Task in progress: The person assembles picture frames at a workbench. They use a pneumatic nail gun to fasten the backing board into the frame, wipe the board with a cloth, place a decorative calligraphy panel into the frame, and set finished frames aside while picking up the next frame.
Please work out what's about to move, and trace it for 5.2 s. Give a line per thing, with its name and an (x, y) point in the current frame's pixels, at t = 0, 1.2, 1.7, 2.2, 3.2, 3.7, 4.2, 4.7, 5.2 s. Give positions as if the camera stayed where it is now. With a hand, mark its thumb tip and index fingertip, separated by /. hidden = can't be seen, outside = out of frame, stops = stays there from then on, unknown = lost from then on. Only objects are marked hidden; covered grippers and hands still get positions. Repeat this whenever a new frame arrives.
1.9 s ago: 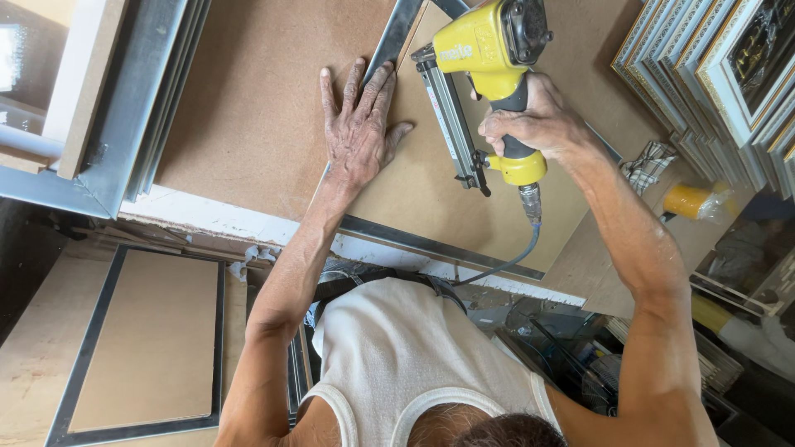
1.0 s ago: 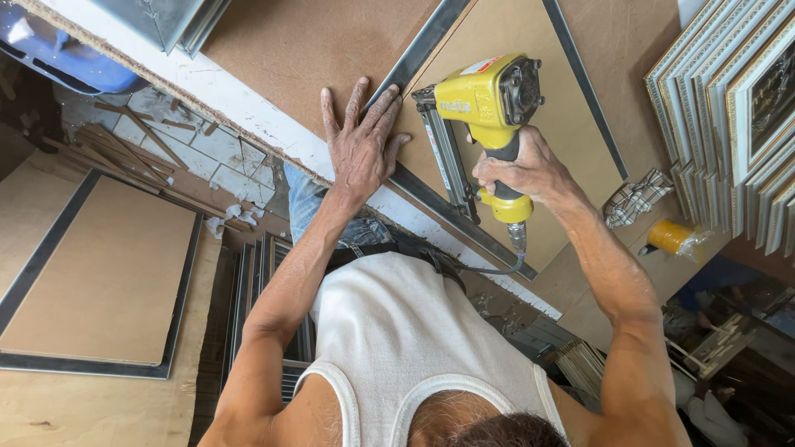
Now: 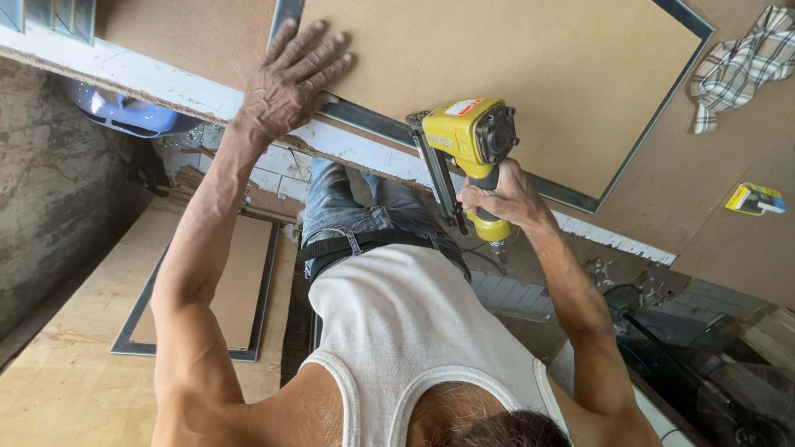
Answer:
yellow pneumatic nail gun: (470, 159) (513, 202) (534, 206) (530, 202) (619, 240) (621, 235) (657, 222) (724, 183) (724, 183)
white and gold picture frame with calligraphy and backing board: (497, 68) (460, 108) (405, 95) (400, 93) (404, 96) (403, 100) (421, 77) (424, 19) (470, 13)
left hand: (337, 103)/(351, 52) (418, 143)/(446, 89) (436, 169)/(495, 113) (438, 170)/(500, 113) (507, 195)/(565, 152) (507, 193)/(562, 152) (515, 189)/(565, 142) outside outside
right hand: (463, 198)/(461, 176) (487, 238)/(494, 214) (491, 247)/(496, 222) (493, 246)/(497, 220) (568, 275)/(572, 251) (571, 271)/(573, 247) (617, 249)/(615, 229) (616, 135)/(624, 129) (654, 191)/(646, 181)

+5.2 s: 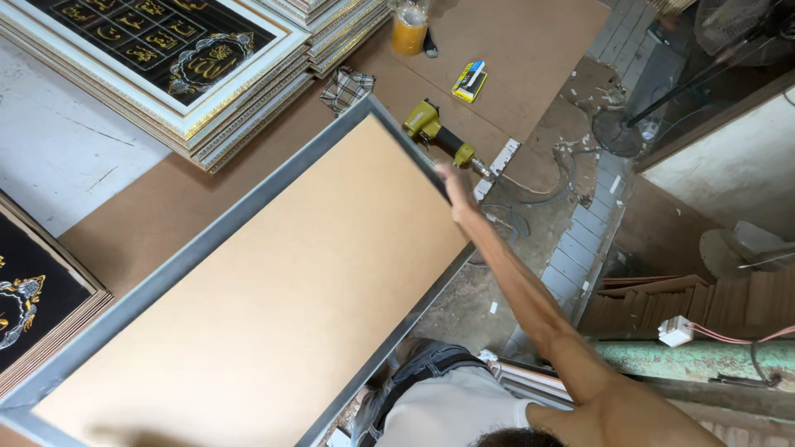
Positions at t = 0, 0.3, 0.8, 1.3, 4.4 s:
white and gold picture frame with calligraphy and backing board: (255, 304) (346, 314) (196, 238) (183, 57) hidden
left hand: (77, 380)/(65, 416) outside/(7, 361) (157, 356)/(166, 331) (191, 154)/(118, 136) outside
right hand: (439, 165)/(432, 167) (552, 139)/(530, 130) (435, 226)/(433, 227) (241, 80)/(247, 73) unknown

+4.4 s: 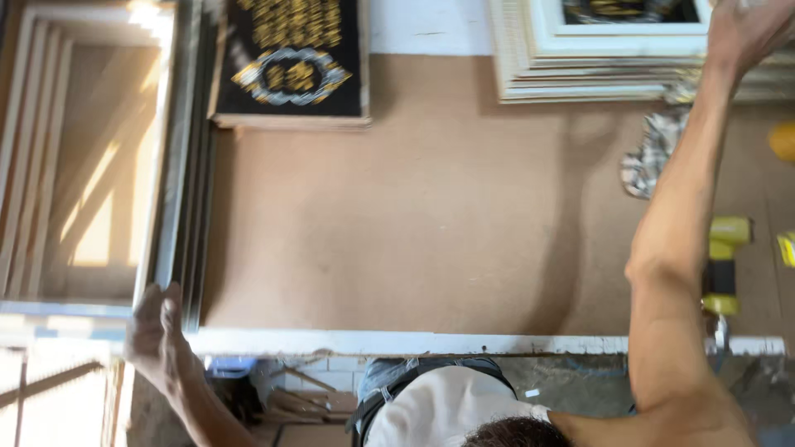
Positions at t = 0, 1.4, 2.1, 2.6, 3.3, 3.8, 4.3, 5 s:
white and gold picture frame with glass and grey back: (81, 161) (368, 313) (436, 249) (470, 258) (416, 254) stops
plaid cloth: (652, 151) (652, 151) (652, 151) (652, 151) (574, 201) (523, 233) (517, 247) (504, 300)
left hand: (171, 296)/(154, 287) (137, 306)/(138, 279) (309, 218)/(283, 240) (193, 250)/(228, 239) (275, 261)/(257, 255) (273, 230)/(273, 220) (286, 232)/(278, 218) (279, 235)/(271, 222)

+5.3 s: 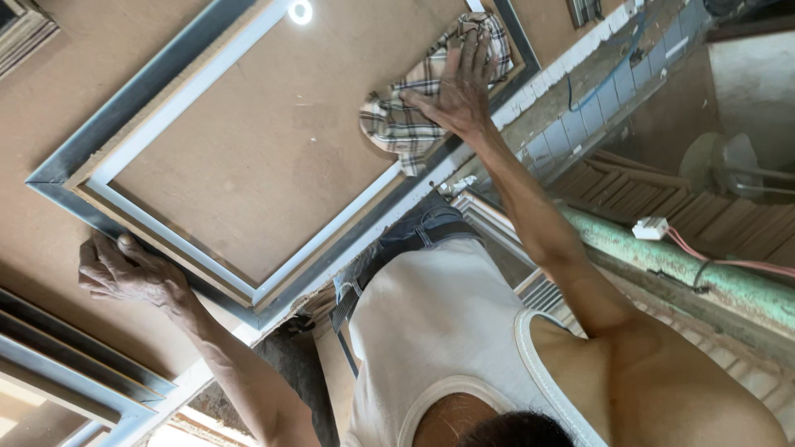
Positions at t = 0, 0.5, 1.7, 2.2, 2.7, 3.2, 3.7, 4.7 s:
white and gold picture frame with glass and grey back: (292, 124) (293, 117) hidden hidden (302, 111) (295, 120) (295, 107) (288, 118)
plaid cloth: (429, 93) (414, 55) (226, 216) (283, 235) (267, 203) (421, 34) outside outside
right hand: (403, 103)/(454, 41) (378, 94)/outside (185, 244)/(100, 197) (337, 237)/(265, 258) (263, 243)/(209, 226) (426, 4)/outside outside outside

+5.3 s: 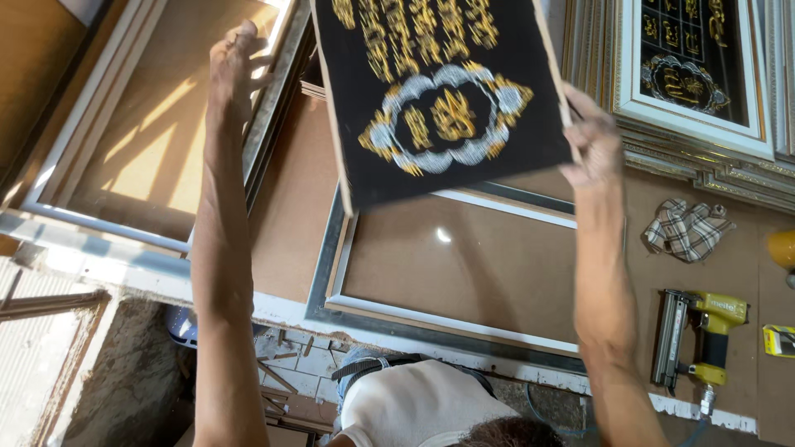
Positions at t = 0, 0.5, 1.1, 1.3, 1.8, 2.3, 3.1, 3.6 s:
black and gold calligraphy panel with tan back: (429, 68) (396, 165) (431, 281) (441, 280) (466, 266) (461, 266) (471, 259) (465, 268)
right hand: (570, 133)/(551, 83) (705, 283)/(657, 256) (607, 328)/(602, 309) (587, 351)/(598, 332) (591, 335)/(609, 322) (589, 335)/(609, 321) (586, 366)/(606, 336) (590, 368)/(605, 336)

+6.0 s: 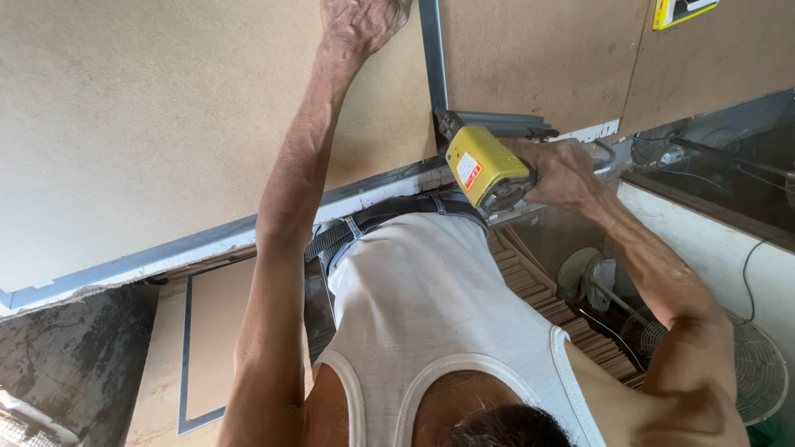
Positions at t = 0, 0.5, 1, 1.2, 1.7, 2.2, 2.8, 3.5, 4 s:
yellow pneumatic nail gun: (494, 161) (480, 162) (493, 125) (484, 68) (484, 41) (486, 33) outside outside outside
right hand: (511, 184)/(504, 136) (507, 188)/(489, 144) (516, 155)/(506, 112) (512, 97)/(502, 52) (510, 73)/(507, 35) (513, 63)/(514, 33) (461, 16)/outside (456, 2)/outside (322, 41)/outside

